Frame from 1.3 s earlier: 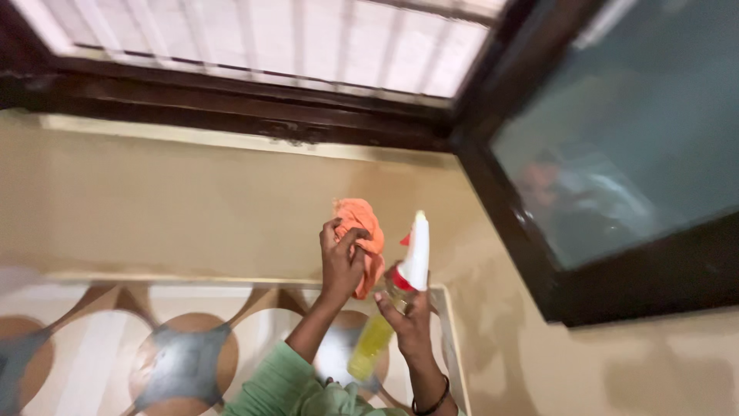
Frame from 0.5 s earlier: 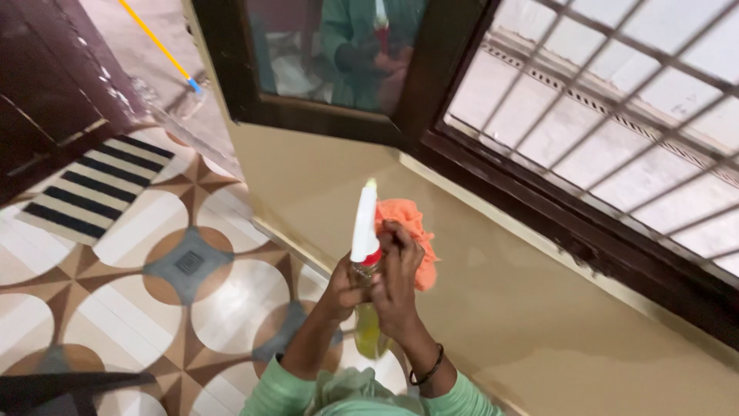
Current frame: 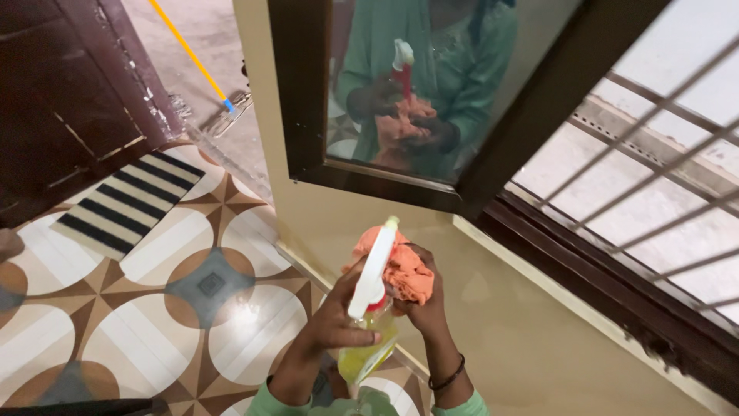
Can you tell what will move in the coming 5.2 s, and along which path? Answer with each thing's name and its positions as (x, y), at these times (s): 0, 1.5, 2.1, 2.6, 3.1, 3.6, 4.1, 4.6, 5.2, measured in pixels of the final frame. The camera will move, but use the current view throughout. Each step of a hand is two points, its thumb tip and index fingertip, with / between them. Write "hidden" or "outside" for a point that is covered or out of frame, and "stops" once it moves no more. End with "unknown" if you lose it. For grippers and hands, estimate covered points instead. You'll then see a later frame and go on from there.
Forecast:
spray bottle with yellow liquid: (372, 306) (164, 226) (197, 215) (189, 236) (174, 213) (157, 211) (179, 199) (201, 197) (199, 207)
orange cleaning cloth: (398, 266) (312, 183) (399, 203) (323, 224) (293, 218) (444, 138) (447, 204) (340, 186) (436, 126)
left hand: (374, 339)/(378, 265) (176, 248)/(209, 174) (261, 212)/(269, 134) (282, 192)/(241, 151) (237, 210)/(220, 119) (149, 217)/(213, 133) (170, 215)/(236, 124) (193, 209)/(250, 137) (185, 222)/(233, 128)
right hand: (390, 283)/(403, 248) (307, 174)/(347, 166) (382, 192)/(426, 196) (307, 201)/(329, 188) (297, 198)/(310, 185) (378, 104)/(396, 88) (412, 178)/(411, 170) (340, 193)/(343, 180) (378, 127)/(418, 104)

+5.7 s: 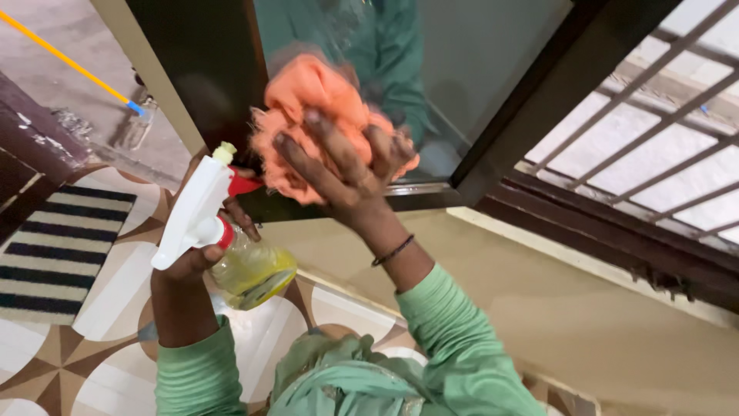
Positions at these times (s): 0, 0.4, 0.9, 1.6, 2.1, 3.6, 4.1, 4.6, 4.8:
spray bottle with yellow liquid: (226, 235) (220, 244) (228, 249) (246, 252) (240, 254) (240, 244) (255, 232) (243, 203) (238, 200)
orange cleaning cloth: (326, 129) (473, 111) (430, 83) (420, 42) (494, 105) (348, 178) (326, 181) (446, 178) (331, 185)
left hand: (221, 258)/(236, 195) (215, 265)/(214, 165) (235, 259)/(234, 159) (246, 267)/(237, 162) (245, 266)/(242, 164) (241, 252)/(231, 147) (259, 237)/(257, 149) (260, 217)/(277, 158) (248, 207)/(271, 154)
right hand: (305, 157)/(296, 142) (422, 125)/(456, 109) (379, 125)/(405, 97) (383, 50)/outside (437, 127)/(469, 108) (340, 196)/(337, 179) (306, 190)/(322, 174) (393, 183)/(417, 172) (316, 195)/(338, 180)

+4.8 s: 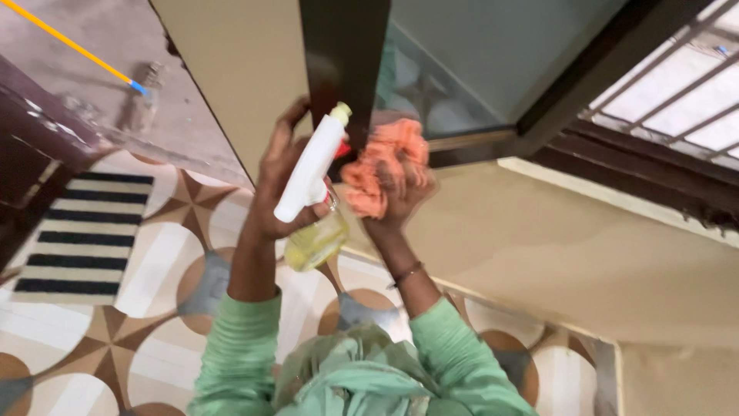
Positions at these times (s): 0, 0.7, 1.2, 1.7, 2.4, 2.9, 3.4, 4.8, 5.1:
spray bottle with yellow liquid: (315, 194) (314, 192) (315, 190) (312, 189) (279, 203) (310, 188) (323, 190) stops
orange cleaning cloth: (385, 165) (380, 161) (452, 148) (478, 141) (372, 148) (516, 130) (573, 77) (421, 150) (373, 187)
left hand: (333, 203)/(339, 140) (330, 208)/(338, 135) (318, 204)/(316, 101) (317, 200)/(311, 104) (244, 192)/(308, 126) (320, 199)/(331, 116) (337, 197)/(336, 128) (322, 190)/(284, 92) (325, 189)/(321, 120)
right hand: (367, 176)/(394, 160) (354, 187)/(379, 161) (419, 156)/(463, 139) (445, 151)/(487, 133) (330, 168)/(333, 147) (473, 155)/(497, 122) (562, 14)/outside (397, 169)/(432, 148) (369, 209)/(373, 184)

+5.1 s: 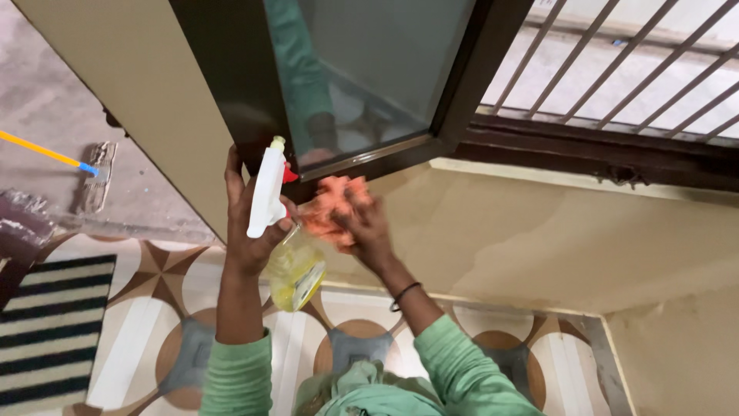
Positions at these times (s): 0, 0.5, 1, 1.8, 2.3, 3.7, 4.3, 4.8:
spray bottle with yellow liquid: (283, 225) (290, 230) (308, 236) (303, 279) (300, 277) (295, 287) (287, 284) (291, 266)
orange cleaning cloth: (337, 210) (477, 104) (333, 191) (335, 213) (422, 178) (347, 209) (425, 187) (394, 192)
left hand: (287, 220)/(272, 160) (295, 234)/(232, 157) (313, 249)/(252, 181) (314, 280)/(247, 192) (311, 281)/(236, 194) (318, 282)/(288, 209) (323, 280)/(301, 217) (317, 266)/(307, 205)
right hand: (339, 232)/(337, 208) (454, 126)/(509, 107) (334, 230)/(330, 208) (330, 239)/(328, 229) (397, 190)/(421, 179) (336, 223)/(337, 218) (406, 192)/(423, 183) (373, 211)/(392, 193)

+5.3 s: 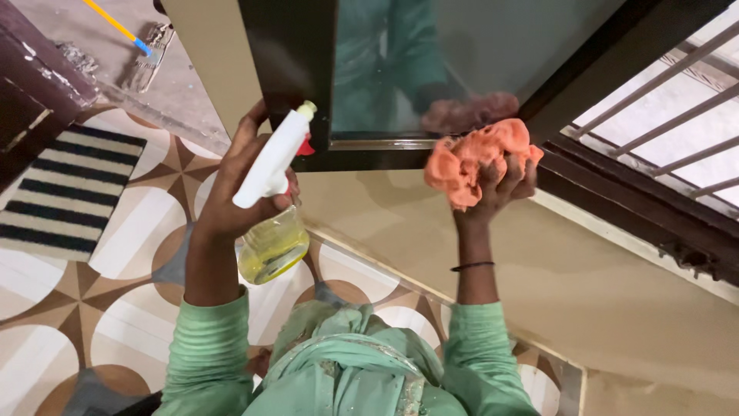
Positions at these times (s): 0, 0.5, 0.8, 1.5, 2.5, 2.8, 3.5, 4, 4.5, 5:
spray bottle with yellow liquid: (274, 194) (289, 204) (278, 204) (303, 213) (291, 213) (274, 209) (274, 217) (294, 220) (291, 216) (296, 212)
orange cleaning cloth: (480, 159) (375, 164) (394, 164) (402, 170) (351, 174) (417, 162) (383, 171) (423, 177) (452, 173) (388, 173)
left hand: (295, 199)/(298, 138) (302, 203)/(294, 133) (292, 205)/(272, 119) (318, 209)/(299, 132) (305, 210)/(291, 139) (288, 207)/(284, 141) (289, 212)/(290, 148) (301, 220)/(274, 129) (301, 217)/(272, 125) (300, 213)/(260, 118)
right hand: (448, 159)/(478, 153) (370, 186)/(371, 160) (402, 176)/(400, 160) (394, 185)/(410, 158) (348, 198)/(348, 169) (406, 175)/(423, 153) (382, 190)/(389, 166) (412, 184)/(434, 163) (450, 171)/(469, 152) (387, 183)/(406, 158)

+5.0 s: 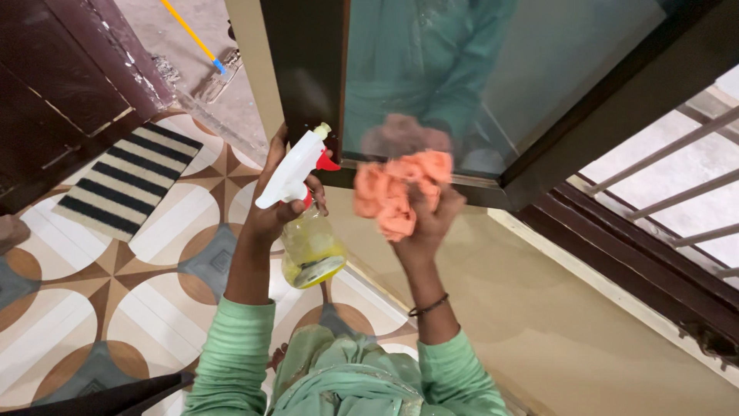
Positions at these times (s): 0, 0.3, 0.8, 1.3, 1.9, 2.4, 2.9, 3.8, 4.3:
spray bottle with yellow liquid: (303, 208) (303, 208) (307, 211) (308, 213) (307, 213) (310, 212) (309, 208) (307, 210) (294, 195)
orange cleaning cloth: (401, 191) (420, 196) (428, 196) (477, 201) (385, 194) (412, 193) (476, 198) (474, 197) (369, 180)
left hand: (304, 207)/(288, 118) (306, 208)/(296, 119) (301, 216)/(293, 123) (304, 213)/(298, 125) (305, 215)/(296, 125) (306, 214)/(297, 123) (305, 213)/(301, 122) (306, 214)/(304, 128) (295, 195)/(292, 110)
right hand: (398, 200)/(420, 178) (421, 205)/(439, 191) (420, 202)/(441, 185) (457, 211)/(483, 194) (389, 217)/(398, 192) (406, 207)/(425, 181) (460, 214)/(483, 190) (458, 211)/(486, 186) (375, 210)/(383, 175)

